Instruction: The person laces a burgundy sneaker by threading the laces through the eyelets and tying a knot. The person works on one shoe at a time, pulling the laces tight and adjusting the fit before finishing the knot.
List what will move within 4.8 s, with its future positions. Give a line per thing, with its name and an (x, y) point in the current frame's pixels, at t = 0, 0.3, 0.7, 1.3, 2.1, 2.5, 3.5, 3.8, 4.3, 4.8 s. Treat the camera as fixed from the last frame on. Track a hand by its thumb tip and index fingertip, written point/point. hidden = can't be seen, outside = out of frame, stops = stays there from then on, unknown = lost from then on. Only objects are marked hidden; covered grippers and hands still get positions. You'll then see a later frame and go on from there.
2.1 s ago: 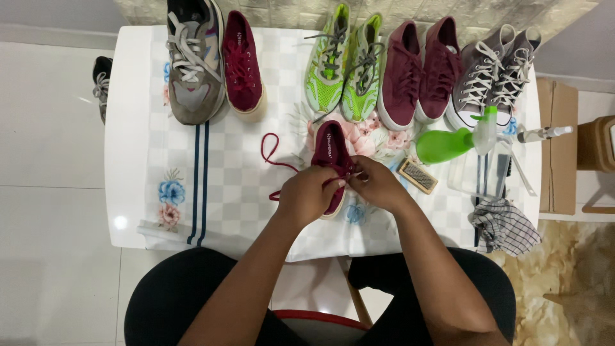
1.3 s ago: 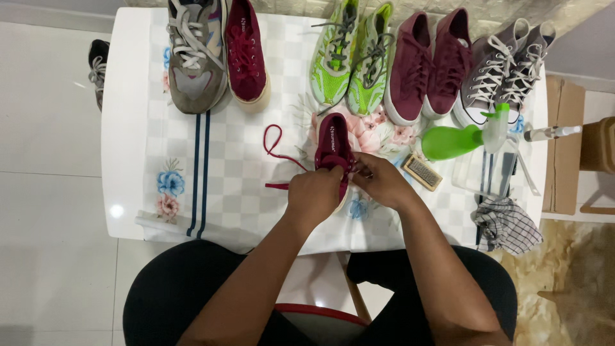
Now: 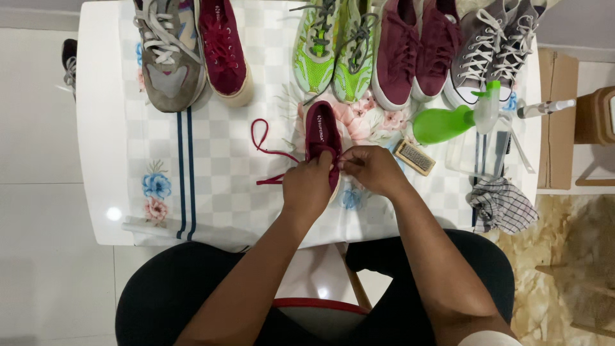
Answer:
burgundy shoelace: (276, 153) (342, 158) (332, 166) (330, 167) (329, 167) (327, 169) (329, 166) (330, 166) (342, 159) (382, 162)
left hand: (330, 165)/(326, 166) (330, 168)/(325, 159) (322, 152)/(318, 152) (309, 152)/(314, 146) (305, 153)/(313, 148) (305, 152)/(314, 147) (303, 155)/(312, 148) (306, 154)/(318, 136) (325, 151)/(325, 144) (355, 181)/(362, 165)
right hand: (340, 167)/(338, 163) (362, 153)/(359, 150) (351, 159)/(348, 169) (363, 153)/(363, 152) (378, 143)/(375, 148) (341, 162)/(341, 167) (357, 152)/(357, 158) (375, 135)/(370, 140) (423, 109)/(409, 108) (454, 120)/(438, 115)

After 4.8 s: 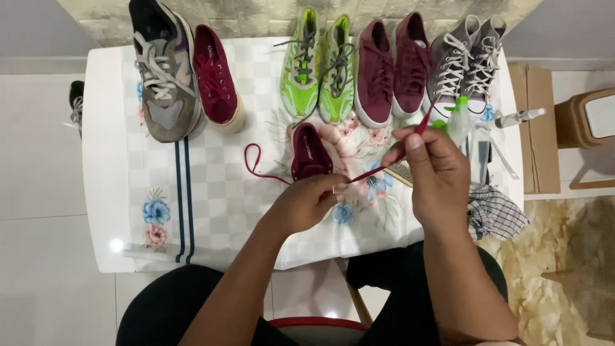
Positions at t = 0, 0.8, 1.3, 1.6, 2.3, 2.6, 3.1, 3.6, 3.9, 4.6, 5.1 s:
burgundy shoelace: (360, 178) (300, 177) (299, 177) (297, 179) (297, 180) (288, 179) (302, 184) (286, 180) (285, 180) (288, 182) (290, 181)
left hand: (339, 197)/(346, 182) (291, 181)/(292, 177) (284, 176)/(293, 173) (285, 176)/(293, 173) (288, 180)/(294, 179) (241, 174)/(245, 171) (288, 182)/(291, 182) (226, 170)/(232, 169) (238, 163)/(243, 161) (258, 172)/(270, 158) (250, 170)/(263, 160)
right hand: (416, 137)/(402, 133) (310, 179)/(306, 174) (307, 180)/(305, 176) (307, 181)/(304, 178) (304, 179)/(300, 175) (328, 162)/(321, 161) (328, 166)/(333, 164) (332, 167)/(334, 167) (331, 169)/(336, 168) (330, 169)/(334, 168) (337, 155)/(332, 171)

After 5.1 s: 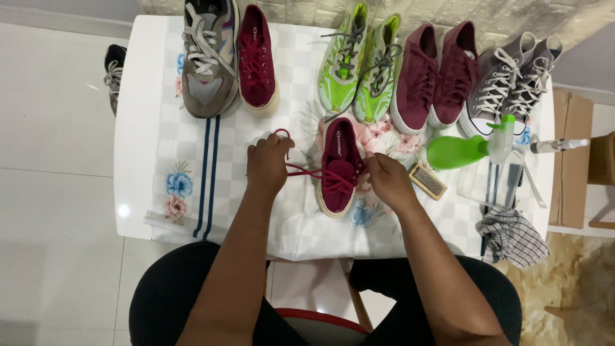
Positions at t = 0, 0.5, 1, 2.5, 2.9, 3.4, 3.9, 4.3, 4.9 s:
burgundy shoelace: (315, 173) (318, 174) (292, 174) (339, 179) (340, 179) (346, 177) stops
left hand: (278, 156)/(291, 148) (295, 145)/(297, 146) (350, 171)/(347, 171) (331, 154)/(336, 154) (326, 157)/(341, 154) (328, 150)/(345, 143) (346, 187)/(332, 117) (335, 189)/(339, 147) (332, 169)/(330, 165)
right hand: (370, 154)/(361, 169) (368, 157)/(361, 170) (368, 168)/(358, 167) (380, 169)/(380, 166) (364, 173)/(362, 171) (410, 145)/(420, 147) (366, 169)/(362, 170) (394, 159)/(388, 161) (369, 162)/(368, 162)

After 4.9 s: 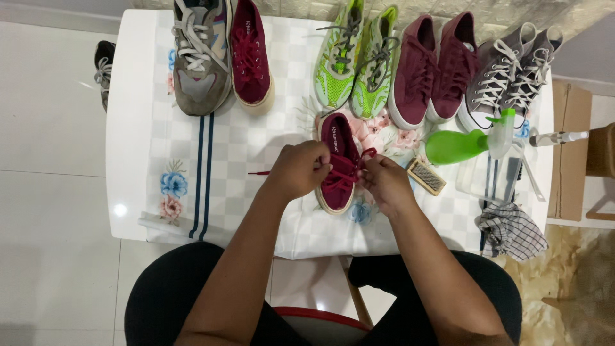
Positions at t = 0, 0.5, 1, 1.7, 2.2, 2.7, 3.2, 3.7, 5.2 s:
burgundy shoelace: (344, 172) (343, 171) (344, 171) (340, 171) (320, 181) (320, 178) (320, 181) (322, 177) (336, 168)
left hand: (328, 167)/(327, 163) (327, 173)/(333, 153) (330, 194)/(335, 159) (315, 159)/(327, 147) (303, 174)/(306, 167) (323, 170)/(323, 168) (328, 169)/(325, 177) (328, 164)/(324, 174) (272, 128)/(271, 133)
right hand: (366, 159)/(365, 159) (365, 157)/(363, 155) (389, 148)/(391, 151) (378, 147)/(375, 145) (332, 180)/(329, 170) (332, 186)/(331, 180) (330, 183)/(329, 178) (332, 183)/(332, 178) (375, 166)/(376, 162)

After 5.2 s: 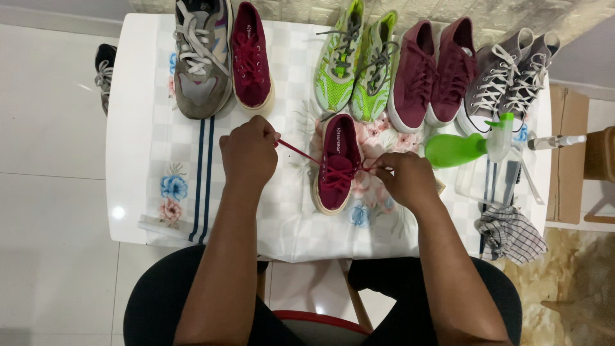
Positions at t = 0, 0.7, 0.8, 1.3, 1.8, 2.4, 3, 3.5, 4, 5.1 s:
burgundy canvas sneaker with cream sole: (337, 163) (339, 164) (339, 163) (337, 162) (339, 162) (331, 181) (334, 182) (337, 188) (335, 186) (333, 192)
burgundy shoelace: (337, 174) (337, 174) (338, 173) (336, 172) (338, 170) (331, 189) (337, 189) (340, 199) (337, 195) (336, 205)
left hand: (274, 134)/(272, 139) (297, 123)/(300, 114) (306, 119)/(310, 107) (315, 167)/(318, 162) (326, 191)/(328, 186) (311, 196)/(308, 199) (333, 208)/(330, 204) (327, 206)/(329, 205) (324, 208)/(323, 208) (323, 199)/(328, 199)
right hand: (376, 171)/(376, 168) (381, 156)/(380, 144) (386, 149)/(384, 142) (367, 170)/(364, 153) (342, 189)/(340, 185) (349, 201)/(350, 199) (355, 204)/(355, 202) (354, 206)/(352, 207) (352, 203)/(355, 204) (357, 203)/(354, 203)

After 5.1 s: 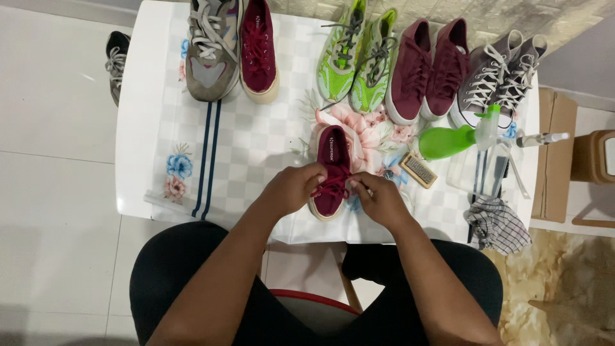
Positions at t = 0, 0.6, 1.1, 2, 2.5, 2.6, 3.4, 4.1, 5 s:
burgundy canvas sneaker with cream sole: (331, 172) (332, 168) (332, 171) (329, 169) (329, 169) (327, 170) (328, 170) (343, 146) (346, 161)
burgundy shoelace: (332, 185) (335, 173) (335, 175) (335, 173) (336, 173) (335, 175) (333, 177) (351, 150) (347, 162)
left hand: (321, 178)/(326, 179) (326, 186)/(333, 178) (301, 178)/(317, 169) (301, 162)/(302, 166) (306, 169)/(305, 172) (300, 171)/(300, 175) (285, 160)/(289, 169) (270, 150)/(276, 158) (338, 168)/(329, 162)
right hand: (353, 184)/(349, 183) (344, 185)/(347, 183) (358, 181)/(357, 178) (373, 178)/(372, 175) (372, 174)/(372, 168) (373, 176)/(372, 170) (383, 157)/(382, 160) (469, 132)/(463, 132) (356, 157)/(348, 155)

